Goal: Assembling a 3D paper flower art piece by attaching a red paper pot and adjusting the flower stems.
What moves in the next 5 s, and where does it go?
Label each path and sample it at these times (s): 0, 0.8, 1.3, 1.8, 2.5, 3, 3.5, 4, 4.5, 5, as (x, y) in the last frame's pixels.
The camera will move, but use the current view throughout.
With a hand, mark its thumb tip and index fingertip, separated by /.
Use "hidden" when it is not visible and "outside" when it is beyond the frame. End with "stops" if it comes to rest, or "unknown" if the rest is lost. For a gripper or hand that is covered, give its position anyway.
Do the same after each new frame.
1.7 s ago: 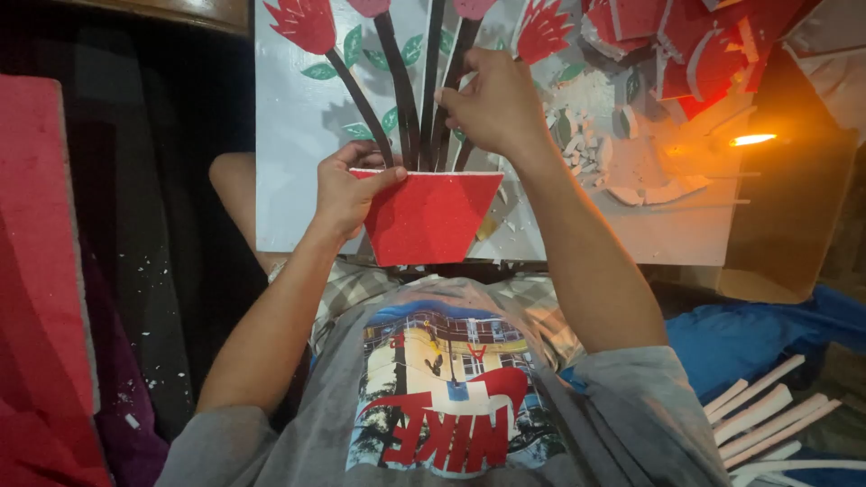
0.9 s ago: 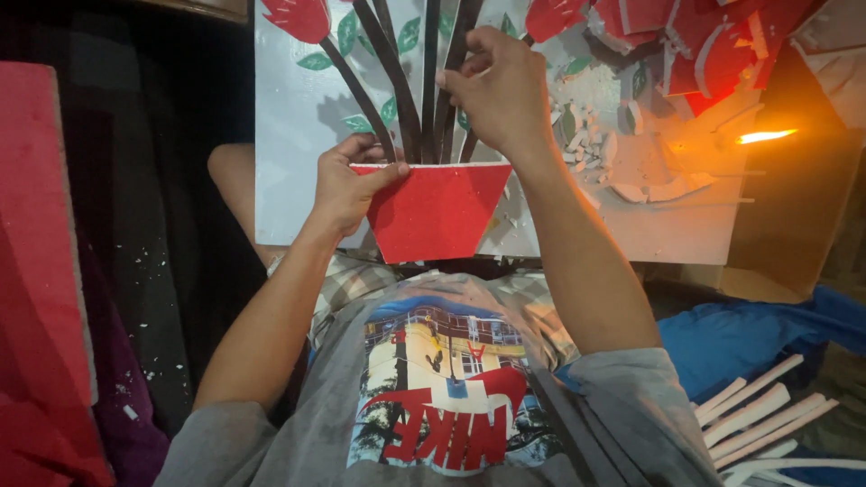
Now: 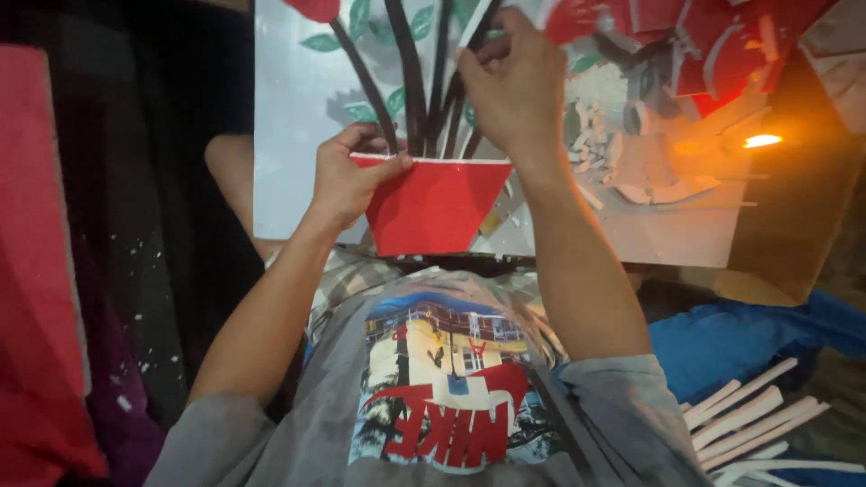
red paper flower pot with flowers: (432, 199) (429, 191) (434, 199) (432, 206) (421, 205) (422, 211) (413, 212) (410, 215) (401, 203) (383, 172)
pink paper flower with straight stem: (472, 41) (457, 35) (467, 45) (469, 44) (458, 43) (458, 53) (444, 67) (446, 67) (500, 34) (493, 83)
pink paper flower with curved stem: (406, 47) (387, 46) (390, 43) (383, 46) (371, 62) (375, 68) (362, 60) (366, 60) (353, 44) (327, 30)
blue utility knife: hidden hidden hidden hidden (542, 190) (542, 190) (542, 190) (542, 190) (542, 190) (538, 172)
left hand: (409, 157)/(387, 144) (403, 146)/(381, 131) (412, 167)/(385, 137) (412, 172)/(388, 140) (398, 177)/(372, 142) (395, 167)/(373, 150) (388, 166)/(371, 150) (393, 167)/(373, 150) (379, 155)/(360, 143) (329, 113)/(312, 135)
right hand: (461, 49)/(480, 38) (440, 67)/(465, 52) (480, 160)/(463, 146) (468, 167)/(483, 189) (523, 142)/(520, 155) (438, 60)/(459, 54) (429, 69)/(452, 70) (420, 92)/(434, 67) (486, 23)/outside (486, 95)/(506, 65)

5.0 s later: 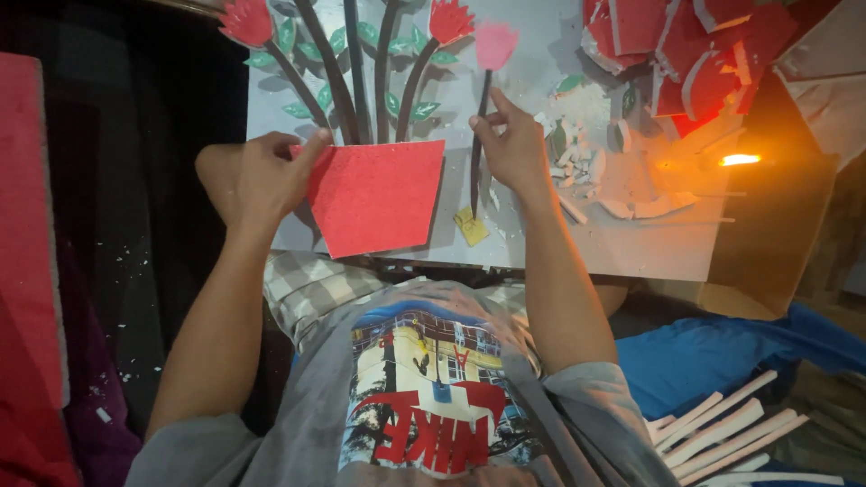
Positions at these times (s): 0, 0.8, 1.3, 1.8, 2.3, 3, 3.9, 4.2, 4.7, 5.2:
pink paper flower with straight stem: (483, 106) (487, 111) (493, 93) (493, 90) (487, 92) stops
blue utility knife: (526, 192) (524, 175) (501, 241) (514, 267) (517, 241) (492, 204) (491, 203) (490, 200) (490, 196) (488, 214)
small yellow packet: (471, 226) (471, 226) (471, 226) (471, 226) (509, 213) stops
left hand: (324, 130)/(307, 151) (465, 154)/(470, 164) (466, 144)/(483, 137) (465, 139)/(479, 143) (470, 146)/(481, 141) (475, 152)/(477, 145) (475, 158)/(480, 147) (475, 163)/(478, 144) (476, 162)/(473, 149) (476, 163)/(481, 141)
right hand: (477, 117)/(496, 89) (522, 196)/(535, 177) (506, 259)/(506, 246) (516, 267)/(516, 256) (523, 260)/(526, 232) (491, 226)/(503, 191) (490, 226)/(503, 192) (488, 227)/(503, 190) (486, 221)/(499, 186) (486, 254)/(494, 212)

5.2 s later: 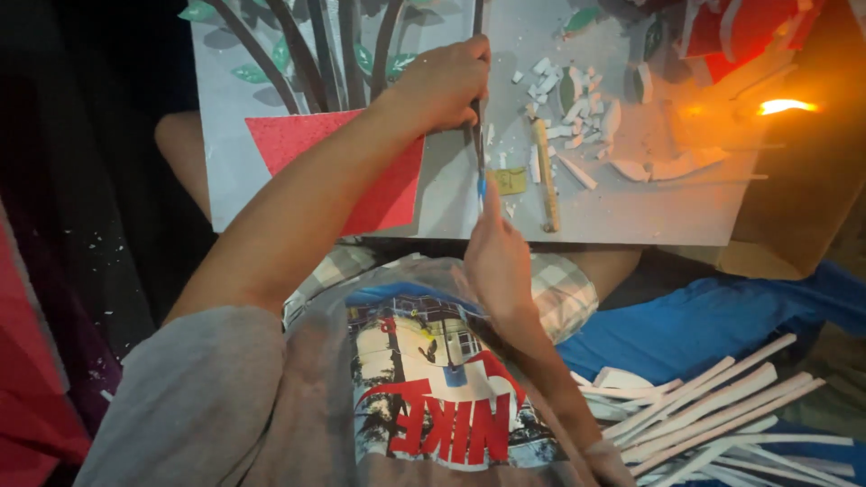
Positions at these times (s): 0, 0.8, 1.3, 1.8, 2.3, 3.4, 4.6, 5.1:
pink paper flower with straight stem: (478, 37) (466, 75) (412, 7) outside outside outside outside outside
pink paper flower with curved stem: (288, 27) (288, 27) (288, 27) outside outside outside outside outside
blue utility knife: (482, 187) hidden hidden hidden hidden (467, 195) stops
left hand: (469, 124)/(474, 98) (467, 163)/(471, 157) (362, 113)/(375, 75) (304, 158)/(263, 135) (309, 168)/(293, 151) (317, 180)/(295, 158) (326, 184)/(293, 157) (330, 185)/(294, 156)
right hand: (480, 230)/(489, 182) (498, 165)/(507, 145) (392, 103)/(390, 57) (329, 36)/outside (323, 27)/(346, 9) (313, 45)/outside (294, 71)/(309, 40) (292, 67)/(311, 55)

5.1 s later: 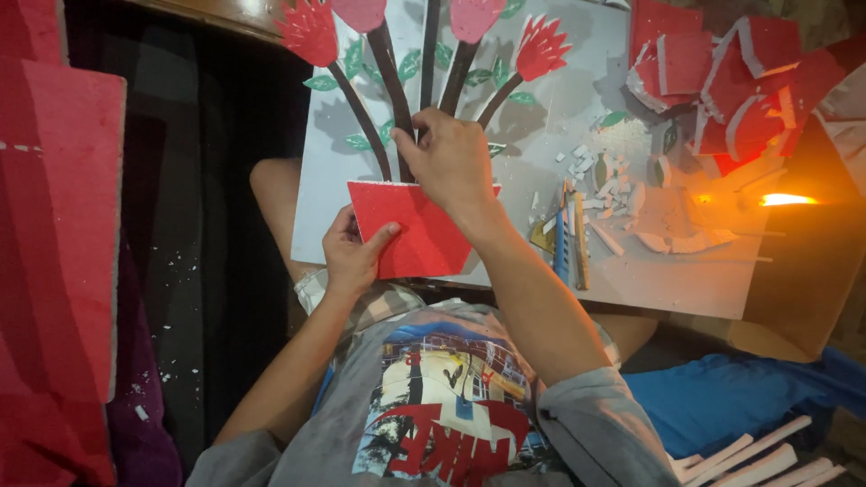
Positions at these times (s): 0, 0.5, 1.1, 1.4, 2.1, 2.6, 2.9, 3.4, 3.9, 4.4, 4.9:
red paper flower pot with flowers: (418, 223) (416, 223) (418, 223) (422, 222) (446, 217) (478, 218) (481, 226) (481, 228) (470, 238) (462, 241) (459, 241)
pink paper flower with straight stem: (457, 76) (448, 68) (457, 58) (445, 75) (486, 76) (537, 65) (535, 68) (524, 69) (535, 93) (522, 107) (515, 111)
pink paper flower with curved stem: (391, 81) (379, 85) (386, 71) (468, 82) (579, 140) stops
left hand: (402, 228)/(374, 201) (401, 224)/(377, 203) (393, 225)/(375, 210) (394, 226)/(375, 209) (419, 220)/(395, 192) (451, 227)/(427, 180) (461, 178)/(454, 161) (470, 195)/(476, 177) (462, 202)/(465, 185) (453, 200)/(459, 186) (449, 200)/(454, 193)
right hand: (399, 133)/(413, 125) (388, 128)/(401, 119) (384, 93)/(401, 88) (483, 11)/outside (553, 152)/(562, 148) (505, 217)/(523, 188) (504, 225)/(520, 197) (503, 227)/(516, 200) (492, 157)/(523, 137) (487, 164)/(508, 157) (480, 168)/(501, 163)

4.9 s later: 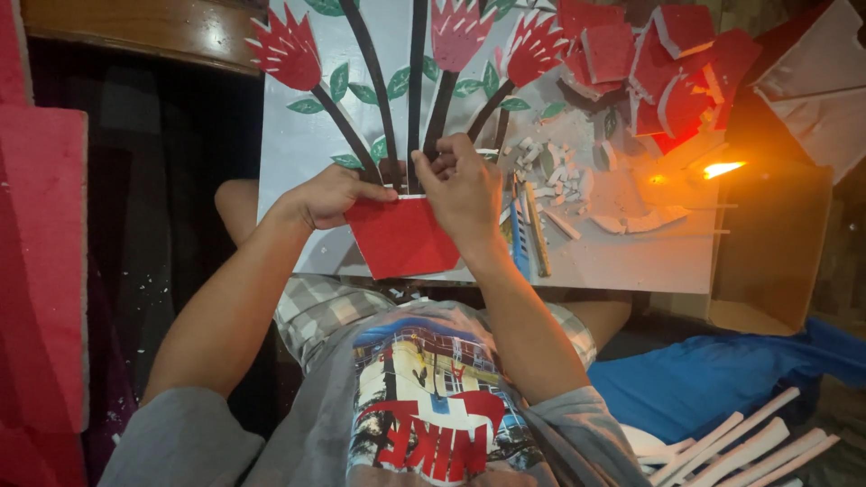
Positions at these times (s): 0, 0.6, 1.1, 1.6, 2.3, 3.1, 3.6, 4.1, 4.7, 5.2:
pink paper flower with straight stem: (442, 100) (436, 97) (406, 87) (406, 95) (412, 90) (402, 94) (395, 92) (396, 101) (415, 95) (395, 103)
thin glue stick: (713, 231) (713, 231) (713, 231) (713, 231) (713, 231) (713, 231) (713, 231) (713, 231) (710, 220) (719, 191)
left hand: (396, 192)/(400, 185) (393, 194)/(391, 191) (384, 183)/(373, 186) (349, 190)/(352, 183) (369, 196)/(337, 197) (385, 202)/(383, 192) (377, 201)/(382, 191) (380, 207)/(386, 198) (390, 197)/(395, 184) (373, 207)/(365, 203)
right hand: (417, 157)/(437, 151) (412, 161)/(439, 154) (435, 223)/(467, 185) (436, 221)/(460, 195) (435, 224)/(460, 203) (503, 186)/(508, 181) (656, 229)/(658, 227) (651, 195)/(654, 193) (707, 223)/(700, 223) (718, 208)/(713, 203)

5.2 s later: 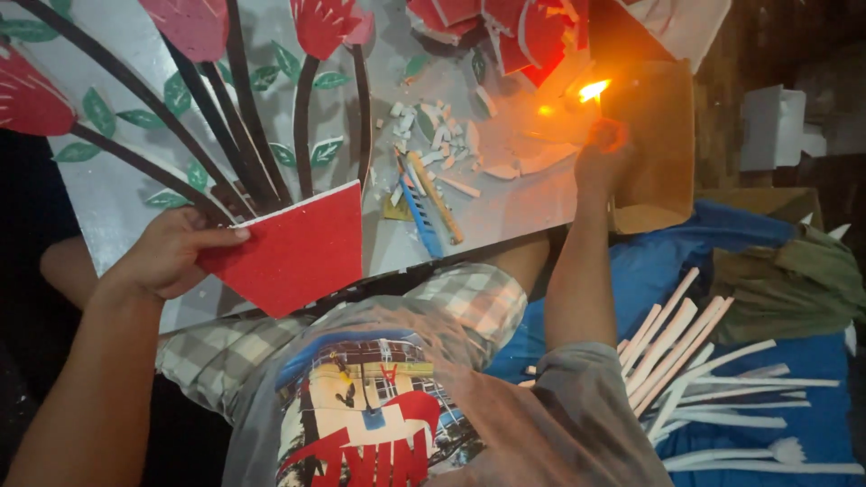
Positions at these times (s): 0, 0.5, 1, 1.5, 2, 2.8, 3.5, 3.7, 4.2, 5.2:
red paper flower pot with flowers: (295, 248) (294, 242) (293, 236) (310, 254) (313, 280) (325, 291) (299, 279) (251, 296) (281, 288) (281, 288)
pink paper flower with straight stem: (226, 104) (228, 101) (200, 90) (257, 109) (264, 124) (268, 142) (265, 121) (264, 133) (235, 168) (188, 121)
thin glue stick: (599, 111) (600, 106) (603, 113) (378, 160) (331, 198) (282, 168) (285, 118) (289, 136) (270, 172) (596, 109)
left hand: (246, 232)/(235, 231) (249, 229)/(234, 223) (239, 228)/(235, 222) (271, 237)/(272, 219) (275, 238)/(287, 248) (269, 262)/(270, 247) (229, 225)/(254, 220) (169, 252)/(180, 269) (278, 244)/(266, 217) (242, 189)/(232, 166)
right hand: (601, 130)/(596, 126) (605, 124)/(594, 122) (603, 128)/(595, 120) (342, 190)/(374, 183) (319, 209)/(347, 217) (276, 202)/(303, 195) (260, 154)/(302, 150) (268, 182)/(311, 173) (243, 221)/(278, 208) (596, 131)/(593, 118)

